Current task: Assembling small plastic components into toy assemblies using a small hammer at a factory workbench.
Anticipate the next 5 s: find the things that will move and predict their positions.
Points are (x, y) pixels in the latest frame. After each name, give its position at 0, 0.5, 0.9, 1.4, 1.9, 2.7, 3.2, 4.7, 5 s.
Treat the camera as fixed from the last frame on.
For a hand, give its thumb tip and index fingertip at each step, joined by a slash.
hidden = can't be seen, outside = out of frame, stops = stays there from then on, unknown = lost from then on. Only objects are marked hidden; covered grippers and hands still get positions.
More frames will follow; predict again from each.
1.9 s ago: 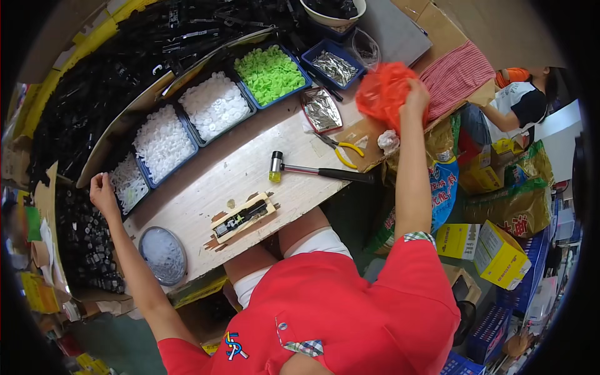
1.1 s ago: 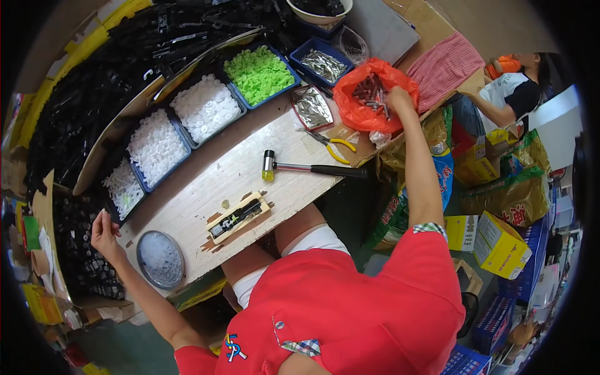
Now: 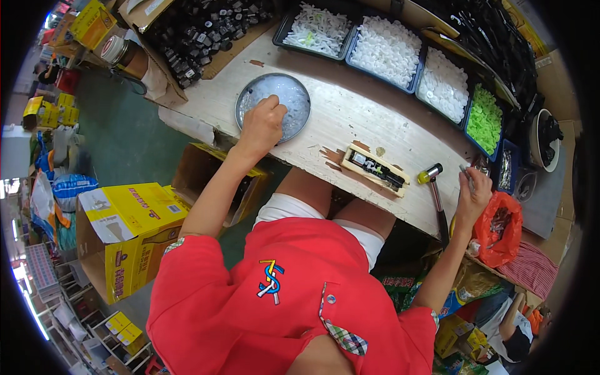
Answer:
small silver metal blade: (466, 174) (397, 162) (377, 155) (382, 163) (403, 177) (399, 176) (397, 176) (400, 180) (400, 180)
thin white plastic lever: (277, 114) (297, 120) (356, 146) (367, 160) (384, 172) (380, 169) (379, 170) hidden hidden
left hand: (279, 116)/(281, 113) (295, 123)/(297, 116) (347, 148)/(349, 142) (358, 161)/(366, 157) (371, 175)/(378, 160) (371, 174)/(378, 161) (369, 175)/(372, 173) (365, 176)/(367, 174) (372, 173)/(376, 164)
right hand: (464, 175)/(468, 170) (399, 176)/(401, 163) (383, 168)/(381, 157) (388, 175)/(383, 164) (408, 189)/(407, 178) (401, 189)/(400, 178) (402, 190)/(399, 180) (501, 59)/(504, 52) (534, 64)/(531, 54)

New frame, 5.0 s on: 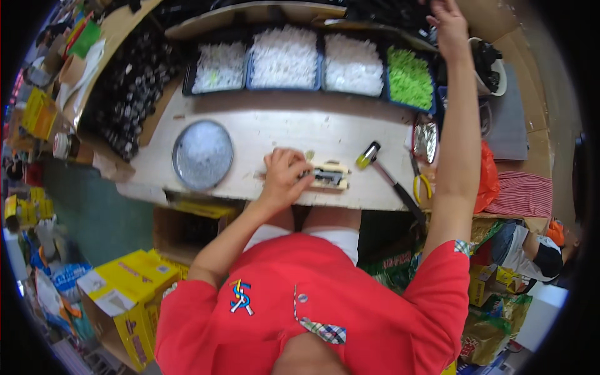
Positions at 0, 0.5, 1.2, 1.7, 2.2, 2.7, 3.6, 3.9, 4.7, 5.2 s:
small hammer with yellow tip and black grip: (392, 182) (392, 182) (392, 182) (383, 185) (370, 206) (362, 206) (330, 175) (375, 176) stops
wooden assembly jig: (321, 177) (296, 176) (302, 176) (318, 177) (318, 176) (316, 178) (300, 173) (318, 179) (307, 176) (307, 176)
black toy housing half: (322, 177) (322, 177) (301, 177) (318, 179) (318, 178) (314, 179) (298, 175) (319, 179) (311, 101) (311, 101)
black toy housing cover: (436, 11) (294, 174) (301, 174) (317, 175) (317, 175) (314, 176) (298, 172) (319, 177) (311, 100) (311, 100)
left hand: (309, 179)/(309, 170) (282, 184)/(278, 162) (289, 182)/(297, 161) (284, 180)/(312, 174) (294, 180)/(310, 172) (289, 176)/(309, 163) (314, 207)/(320, 194) (301, 186)/(312, 173) (252, 110)/(256, 103) (150, 118)/(137, 113)
right hand: outside (307, 182)/(306, 167) (321, 174)/(319, 157) (375, 175)/(375, 166) (346, 191)/(350, 183) (341, 184)/(349, 183) (301, 158)/(312, 161) (348, 153)/(354, 153) (347, 8)/(341, 4) outside

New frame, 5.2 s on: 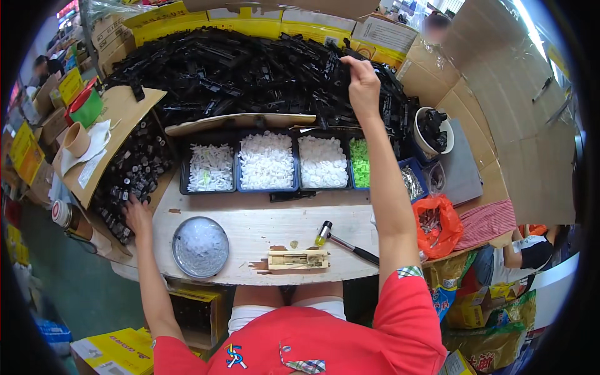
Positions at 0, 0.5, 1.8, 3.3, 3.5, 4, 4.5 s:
black toy housing half: (349, 56) (297, 255) (290, 258) (300, 257) stops
small black and silver block: hidden (157, 215) (158, 237) (276, 258) (276, 258) (276, 258) hidden
left hand: (144, 204)/(131, 196) (156, 220)/(154, 212) (167, 243)/(160, 237) (273, 181)/(264, 173) (272, 167)/(266, 160) (265, 172)/(268, 178) (282, 232)/(290, 231)
right hand: (348, 71)/(338, 66) (299, 253)/(295, 251) (309, 256)/(306, 247) (394, 209)/(396, 206) (393, 208)/(393, 206) (394, 202)/(393, 199) (338, 229)/(337, 228)

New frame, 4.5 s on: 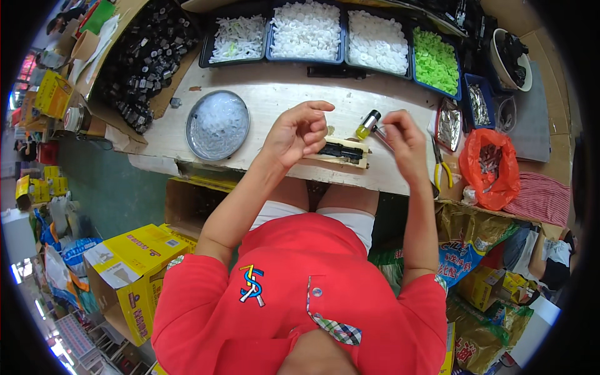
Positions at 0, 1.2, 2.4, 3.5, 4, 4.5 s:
round white plastic piece: hidden hidden hidden (360, 118) (344, 144) (334, 137)
left hand: (315, 111)/(326, 112) (310, 144)/(316, 133) (316, 146)/(314, 135) (359, 118)/(364, 111) (341, 147)/(347, 139) (327, 136)/(332, 133)
right hand: (388, 126)/(386, 125) (327, 144)/(326, 139) (359, 136)/(359, 134) (382, 125)/(383, 119) (352, 129)/(352, 126) (342, 143)/(342, 137)

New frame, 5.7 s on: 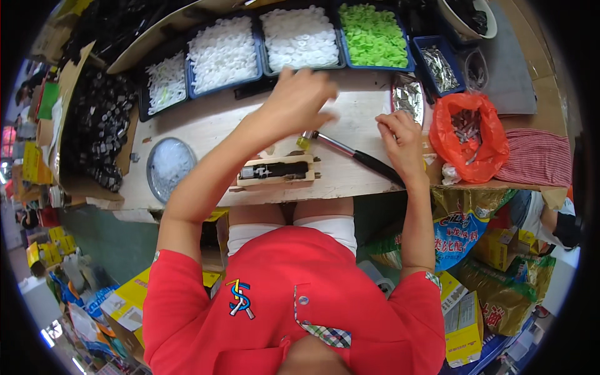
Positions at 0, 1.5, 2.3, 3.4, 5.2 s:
left hand: (328, 116)/(326, 100) (272, 176)/(270, 164) (268, 176)/(262, 163) (275, 174)/(271, 171) (175, 75)/(170, 67)
right hand: (381, 126)/(380, 122) (283, 158)/(281, 156) (280, 175)/(278, 171) (287, 170)/(287, 169) (469, 134)/(473, 124)

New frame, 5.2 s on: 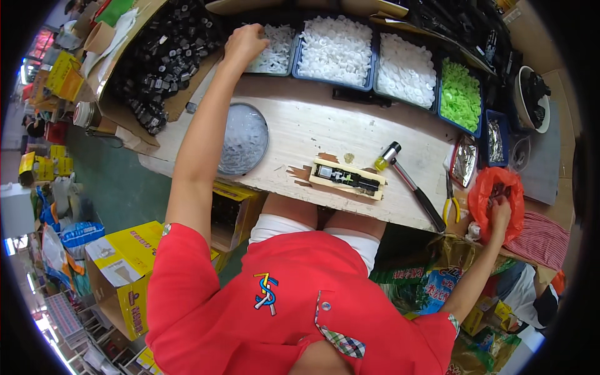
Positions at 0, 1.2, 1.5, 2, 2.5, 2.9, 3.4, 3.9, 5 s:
small silver metal blade: hidden hidden hidden (487, 167) (446, 167) (344, 176) (353, 171) (343, 177) (368, 180)
thin white plastic lever: hidden (289, 47) (250, 47) (219, 132) (223, 135) (315, 154) (336, 164) (334, 177) (352, 175)
left hand: (268, 44)/(264, 34) (287, 56)/(287, 44) (254, 52)/(253, 50) (223, 141)/(221, 134) (223, 138)/(221, 132) (304, 156)/(309, 149) (329, 160)/(332, 154) (334, 170)/(337, 169) (344, 179)/(348, 166)
right hand: (493, 203)/(499, 195) (494, 193)/(499, 187) (507, 186)/(509, 184) (487, 171)/(492, 164) (445, 174)/(448, 166) (351, 185)/(352, 173) (356, 181)/(360, 169) (356, 188)/(353, 179) (378, 187)/(377, 179)

